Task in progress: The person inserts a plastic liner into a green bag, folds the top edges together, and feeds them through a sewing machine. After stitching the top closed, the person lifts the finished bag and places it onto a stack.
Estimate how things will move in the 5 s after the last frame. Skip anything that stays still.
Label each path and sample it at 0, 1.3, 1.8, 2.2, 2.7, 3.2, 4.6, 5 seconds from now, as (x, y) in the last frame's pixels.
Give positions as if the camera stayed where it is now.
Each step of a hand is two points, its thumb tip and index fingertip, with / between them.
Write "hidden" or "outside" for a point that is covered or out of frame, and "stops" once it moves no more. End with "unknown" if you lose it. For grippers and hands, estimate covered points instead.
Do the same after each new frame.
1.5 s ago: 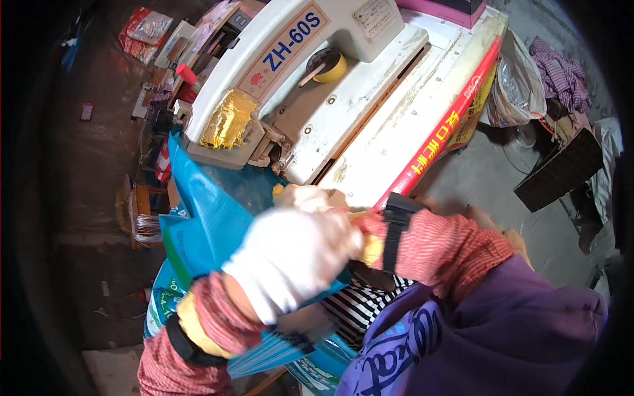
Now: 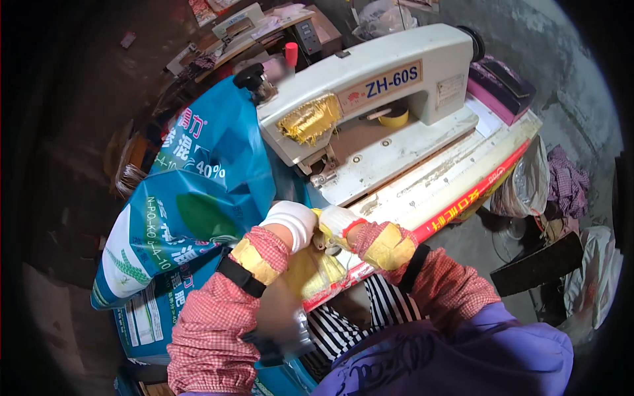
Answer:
teal printed bag with clear liner: (193, 198) (174, 223) (190, 269) (197, 310) (222, 311) (231, 321) (226, 333) (215, 330)
left hand: (303, 234)/(300, 230) (157, 287)/(142, 274) (171, 336)/(158, 321) (175, 343)/(166, 337) (165, 350)/(172, 349) (222, 395)/(228, 389) outside/(258, 395) (262, 390)/(264, 395)
right hand: (315, 233)/(319, 226) (307, 217)/(298, 206) (309, 338)/(294, 342) (158, 223)/(140, 191) (332, 214)/(329, 204) (304, 268)/(284, 256) (332, 301)/(318, 307) (296, 257)/(282, 238)

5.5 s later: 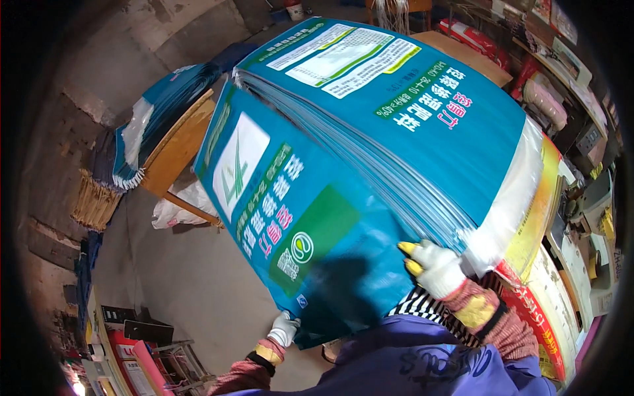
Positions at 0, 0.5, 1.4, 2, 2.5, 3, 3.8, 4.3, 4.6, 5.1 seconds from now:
teal printed bag with clear liner: (292, 228) (307, 233) (395, 282) stops
teal printed bag with clear liner: (406, 109) (406, 109) (406, 109) (393, 110) (388, 106) (397, 107) (399, 110) (390, 123) (389, 135) (375, 137)
left hand: (300, 321)/(300, 310) (289, 305)/(288, 299) (423, 219)/(426, 203) (476, 225)/(479, 224) (493, 216)/(486, 205) (505, 203)/(504, 186) (505, 148)/(499, 146) (425, 305)/(423, 303) (581, 206)/(594, 196) (551, 159)/(559, 159)
right hand: (409, 261)/(404, 246) (385, 223)/(387, 221) (422, 299)/(418, 294) (519, 222)/(503, 220) (500, 193)/(491, 206) (507, 196)/(507, 201) (511, 159)/(506, 158) (558, 149)/(531, 146) (537, 150)/(529, 135) (505, 177)/(486, 171)

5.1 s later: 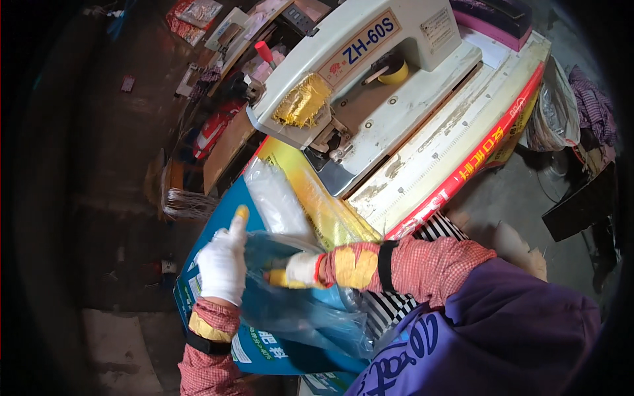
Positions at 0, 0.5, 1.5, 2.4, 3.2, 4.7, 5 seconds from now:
teal printed bag with clear liner: (267, 302) (268, 285) (287, 292) (340, 268) (322, 245) (264, 236) (272, 231)
left hand: (239, 239)/(240, 220) (186, 129)/(183, 129) (198, 126)/(191, 142) (290, 161)/(291, 149) (262, 135)/(263, 130) (374, 341)/(364, 339) (376, 332)/(355, 326)
right hand: (265, 281)/(270, 277) (386, 310)/(382, 316) (352, 265)/(357, 253) (423, 239)/(410, 228) (362, 212)/(375, 228) (336, 226)/(341, 223) (358, 278)/(351, 270)

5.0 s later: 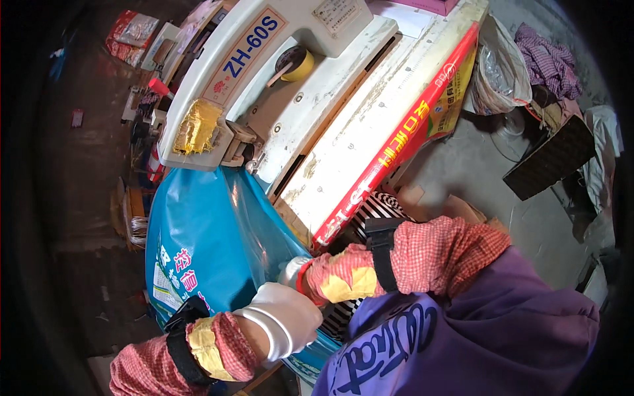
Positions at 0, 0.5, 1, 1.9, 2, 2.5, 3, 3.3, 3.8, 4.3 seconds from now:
teal printed bag with clear liner: (213, 247) (214, 256) (195, 234) (193, 243) (200, 252) (196, 233) (188, 228) (202, 238) (178, 220) (169, 226)
left hand: (313, 336)/(293, 331) (304, 343)/(300, 337) (277, 319)/(254, 306) (214, 319)/(210, 324) (280, 312)/(275, 317) (195, 270)/(172, 245) (298, 285)/(291, 282) (185, 245)/(175, 231) (278, 244)/(273, 245) (238, 245)/(234, 251)
right hand: (299, 282)/(293, 274) (274, 220)/(268, 199) (273, 176)/(277, 180) (246, 187)/(250, 197) (248, 186)/(252, 196) (288, 216)/(271, 224) (285, 201)/(274, 218) (290, 192)/(282, 195) (260, 200)/(262, 196) (250, 220)/(233, 202)

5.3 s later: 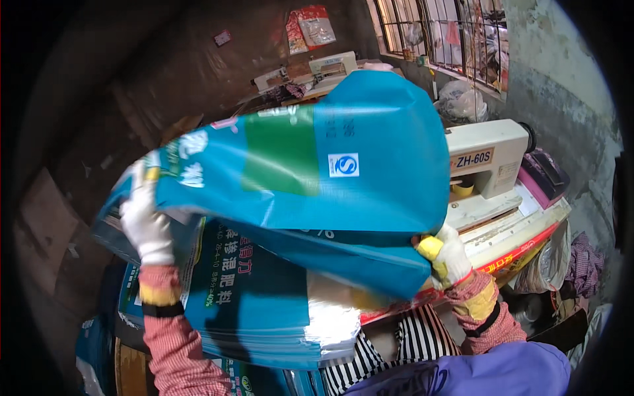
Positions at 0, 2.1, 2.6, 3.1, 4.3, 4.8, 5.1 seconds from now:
teal printed bag with clear liner: (297, 178) (207, 394) outside outside outside stops
left hand: (156, 187)/(151, 164) outside outside outside (315, 329)/(318, 327) (319, 333)/(313, 329) (297, 295)/(291, 293)
right hand: (415, 242)/(415, 222) (247, 350)/(239, 347) (286, 379)/(280, 381) (317, 362)/(317, 355) (322, 285)/(330, 294) (310, 283)/(318, 290) (291, 287)/(300, 288)

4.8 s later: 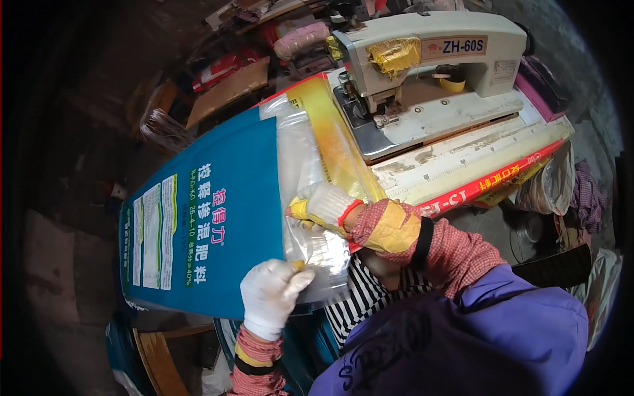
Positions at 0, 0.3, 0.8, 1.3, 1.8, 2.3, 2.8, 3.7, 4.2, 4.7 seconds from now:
teal printed bag with clear liner: (208, 218) (208, 217) (201, 221) (212, 236) (209, 243) (209, 253) (210, 265) (217, 268) (215, 268) (256, 214)
left hand: (301, 272)/(293, 267) (269, 229)/(262, 227) (215, 261)/(209, 268) (234, 304)/(219, 309) (206, 327)/(194, 334) (289, 354)/(278, 349) (253, 195)/(244, 164) (213, 163)/(215, 142) (216, 149)/(215, 150) (284, 29)/(278, 30)
right hand: (283, 211)/(296, 217) (259, 220)/(273, 218) (249, 234)/(240, 219) (243, 167)/(250, 161) (253, 146)/(257, 156) (249, 157)/(254, 191) (222, 200)/(219, 197) (226, 222)/(224, 218) (239, 229)/(228, 208) (349, 315)/(344, 310)

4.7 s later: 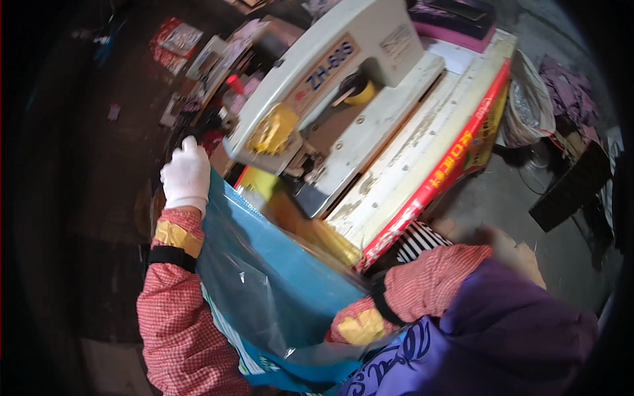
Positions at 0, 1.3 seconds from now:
teal printed bag with clear liner: (267, 287) (301, 304)
left hand: (193, 155)/(191, 157) (225, 160)/(227, 164)
right hand: (369, 342)/(364, 339) (308, 277)/(300, 263)

